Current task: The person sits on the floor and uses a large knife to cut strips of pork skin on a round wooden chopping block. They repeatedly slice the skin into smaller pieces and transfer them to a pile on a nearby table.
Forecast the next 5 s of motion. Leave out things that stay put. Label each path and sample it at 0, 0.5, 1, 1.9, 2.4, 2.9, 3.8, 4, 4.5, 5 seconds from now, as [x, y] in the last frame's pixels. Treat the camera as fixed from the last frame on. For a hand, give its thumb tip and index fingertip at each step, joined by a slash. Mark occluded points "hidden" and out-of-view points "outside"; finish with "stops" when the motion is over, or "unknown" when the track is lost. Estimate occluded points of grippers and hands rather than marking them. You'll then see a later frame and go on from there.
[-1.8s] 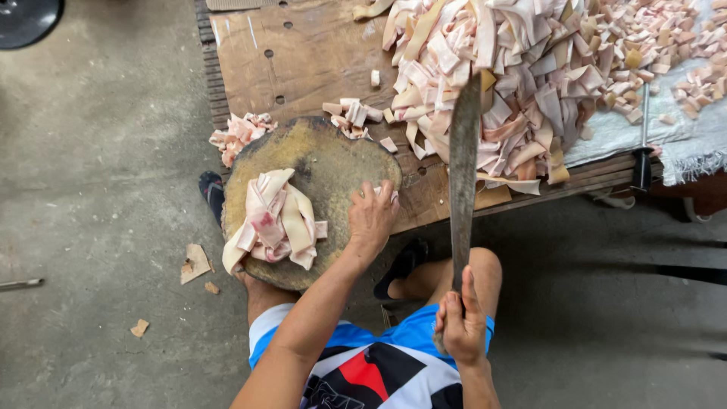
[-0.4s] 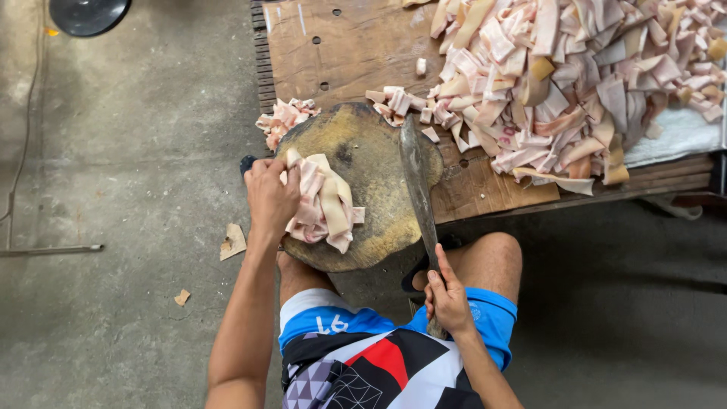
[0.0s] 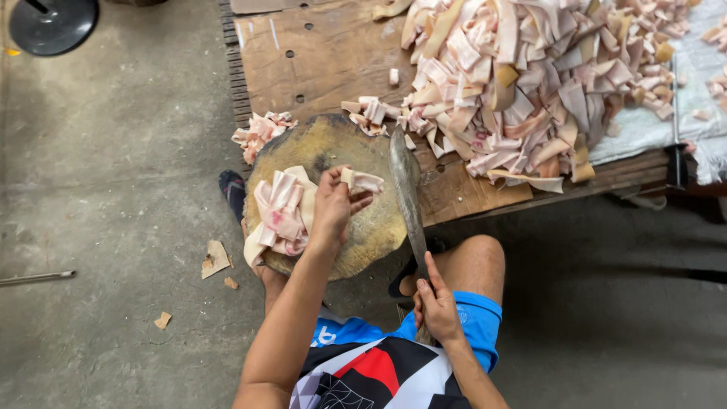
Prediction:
large machete knife: [411, 222] [400, 207] [382, 204] [394, 189] [392, 172] [390, 191] [373, 199] [380, 194] [380, 205] [482, 199]
left hand: [345, 180]/[349, 173] [369, 179]/[359, 166] [350, 175]/[338, 171] [327, 195]/[330, 191] [335, 194]/[337, 191] [333, 192]/[340, 187] [338, 192]/[342, 187] [337, 195]/[342, 189] [354, 202]/[343, 186] [425, 132]/[399, 103]
right hand: [420, 284]/[427, 253] [407, 282]/[415, 251] [399, 279]/[400, 249] [411, 274]/[415, 244] [418, 273]/[422, 241] [411, 271]/[415, 242] [394, 278]/[395, 249] [402, 268]/[404, 240] [405, 295]/[411, 272] [459, 300]/[478, 271]

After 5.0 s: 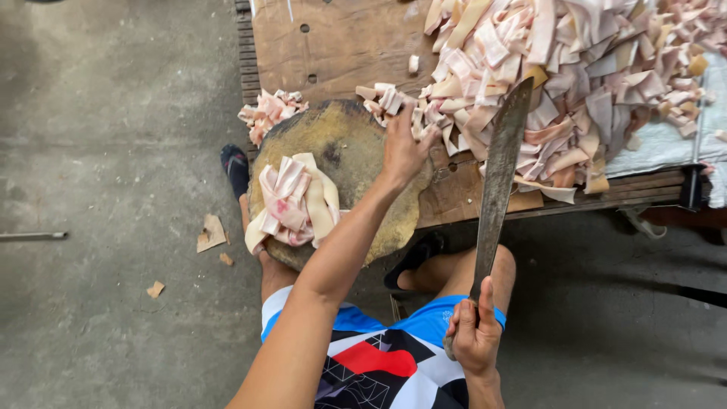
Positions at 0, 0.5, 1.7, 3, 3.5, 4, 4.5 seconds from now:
large machete knife: [495, 204] [395, 208] [402, 210] [408, 202] [450, 151] [410, 179] [414, 152]
straight pink-white pork skin strip: hidden hidden [299, 172] [382, 188] [370, 180] stops
left hand: [438, 129]/[413, 96] [295, 173]/[286, 159] [311, 176]/[305, 177] [356, 193]/[356, 176] [349, 192]/[343, 184] [353, 187]/[351, 181] [343, 191]/[344, 192]
right hand: [463, 307]/[486, 281] [409, 283]/[415, 252] [416, 280]/[421, 248] [422, 282]/[427, 253] [440, 299]/[467, 281] [422, 272]/[428, 242] [433, 293]/[445, 265]

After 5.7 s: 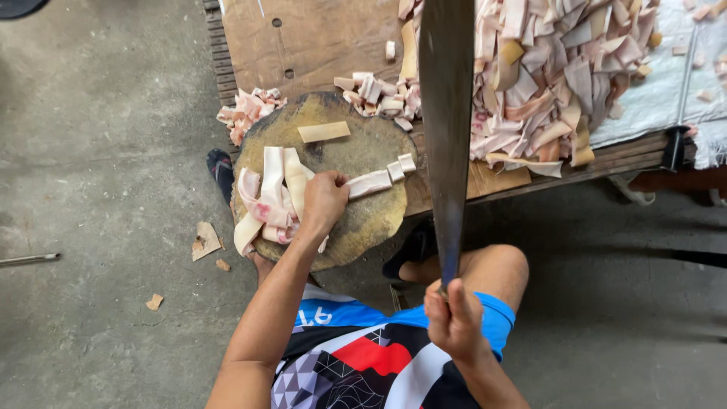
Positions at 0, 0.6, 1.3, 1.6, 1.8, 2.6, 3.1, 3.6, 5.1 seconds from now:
large machete knife: [448, 142] [407, 153] [379, 206] [413, 176] [453, 167] [410, 198] [383, 195] [391, 172] [408, 192]
straight pink-white pork skin strip: [366, 184] [369, 187] [369, 186] [364, 182] [400, 169] hidden hidden hidden hidden
short tan pork skin strip: [324, 132] [324, 132] [324, 132] [324, 132] [324, 132] [364, 167] [361, 187] [364, 182] hidden
left hand: [347, 185]/[345, 180] [353, 186]/[354, 182] [356, 185]/[355, 181] [378, 188]/[356, 169] [413, 182]/[383, 155] [364, 196]/[365, 179] [349, 198]/[348, 179] [353, 201]/[344, 192] [320, 152]/[314, 154]
right hand: [434, 296]/[461, 274] [422, 286]/[438, 264] [395, 283]/[398, 252] [421, 270]/[430, 240] [447, 270]/[462, 239] [421, 276]/[428, 245] [404, 272]/[404, 242] [408, 277]/[414, 252] [422, 272]/[426, 240]

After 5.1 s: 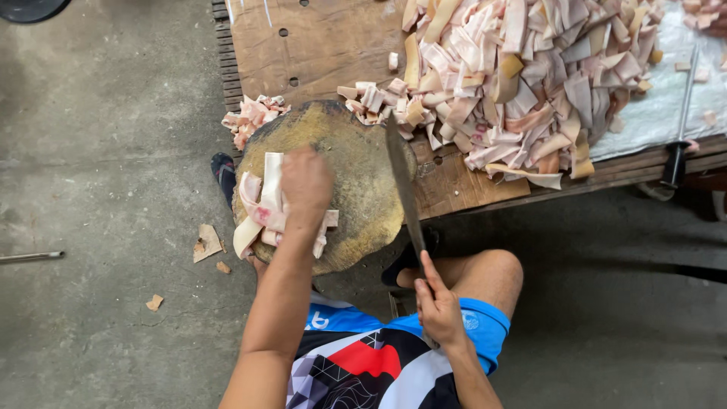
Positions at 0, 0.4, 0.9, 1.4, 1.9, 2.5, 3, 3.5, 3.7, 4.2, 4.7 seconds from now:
large machete knife: [408, 204] [400, 211] [407, 207] [407, 198] [396, 178] [404, 188] [395, 163] [401, 172] [412, 150] [400, 173] [388, 196]
long cream pork skin strip: hidden [300, 216] [287, 186] [353, 190] [353, 195] [348, 196] [354, 192] [353, 185] [362, 190] [356, 187] [358, 198]
left hand: [321, 161]/[316, 162] [307, 188]/[284, 184] [297, 169]/[298, 171] [322, 190]/[323, 179] [325, 204]/[327, 196] [331, 193]/[332, 183] [327, 204]/[328, 193] [326, 201]/[331, 196] [333, 198]/[334, 189] [336, 200]/[339, 190] [340, 193]/[339, 185]
right hand: [418, 285]/[424, 253] [410, 284]/[416, 253] [415, 280]/[422, 249] [419, 284]/[428, 251] [420, 279]/[426, 247] [416, 271]/[421, 239] [423, 277]/[429, 244] [418, 258]/[423, 227] [432, 288]/[443, 253] [418, 261]/[423, 229] [406, 266]/[410, 237]

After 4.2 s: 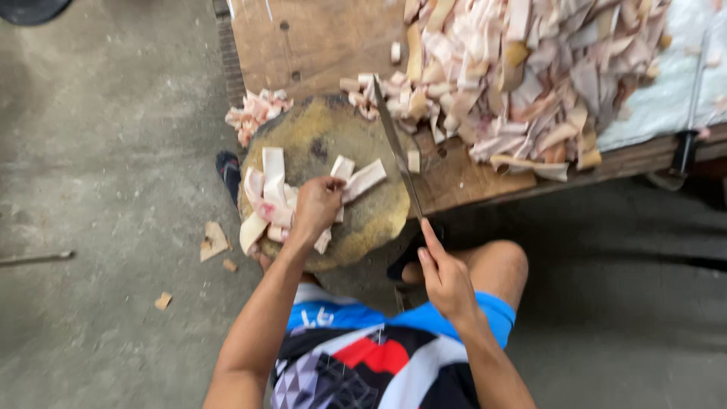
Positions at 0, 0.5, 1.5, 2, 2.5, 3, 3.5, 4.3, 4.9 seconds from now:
large machete knife: [403, 168] [392, 191] [412, 147] [410, 148] [410, 172] [439, 186] [404, 201] [389, 188] [391, 190]
long white pork skin strip: [341, 172] [341, 172] [341, 172] [341, 172] [341, 172] [341, 172] [357, 201] [350, 179] [353, 183]
left hand: [340, 197]/[343, 188] [344, 190]/[343, 182] [357, 184]/[356, 179] [357, 183]/[355, 178] [379, 192]/[361, 162] [369, 151]/[367, 131] [361, 179]/[354, 167] [330, 194]/[332, 186] [320, 196]/[325, 185]
right hand: [424, 254]/[428, 223] [411, 260]/[415, 231] [424, 281]/[437, 255] [427, 273]/[437, 239] [420, 265]/[426, 232] [438, 271]/[449, 239] [419, 278]/[425, 246] [408, 261]/[410, 231] [412, 263]/[413, 233]

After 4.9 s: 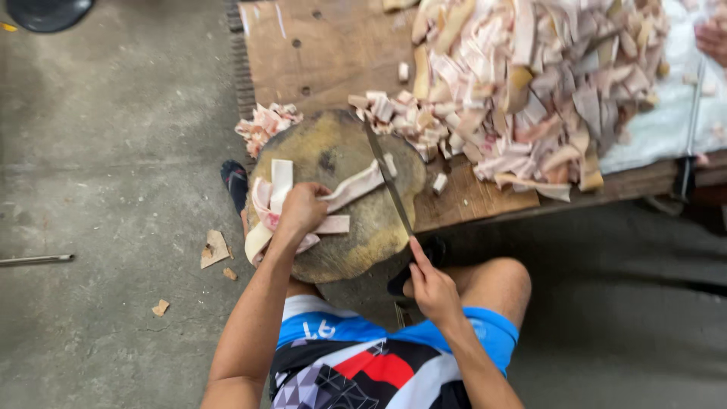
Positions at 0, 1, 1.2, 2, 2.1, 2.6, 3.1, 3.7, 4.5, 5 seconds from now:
large machete knife: [393, 193] [422, 156] [381, 188] [396, 186] [405, 179] [387, 193] [373, 201] [365, 202] [420, 209] [413, 218]
wide white pork skin strip: [282, 185] [282, 185] [282, 185] [282, 185] [282, 185] [282, 185] [282, 185] [282, 185] [304, 173] [318, 166]
left hand: [322, 199]/[327, 187] [332, 197]/[337, 189] [336, 194]/[335, 186] [337, 197]/[338, 191] [339, 194]/[340, 188] [340, 192]/[338, 189] [342, 188]/[336, 180] [341, 187]/[337, 181] [309, 163]/[294, 128] [327, 163]/[324, 163]
right hand: [412, 265]/[413, 236] [432, 294]/[447, 267] [402, 267]/[403, 237] [416, 256]/[419, 227] [423, 270]/[426, 238] [407, 263]/[409, 234] [394, 277]/[394, 244] [386, 276]/[386, 243] [429, 286]/[437, 254] [427, 280]/[433, 250]

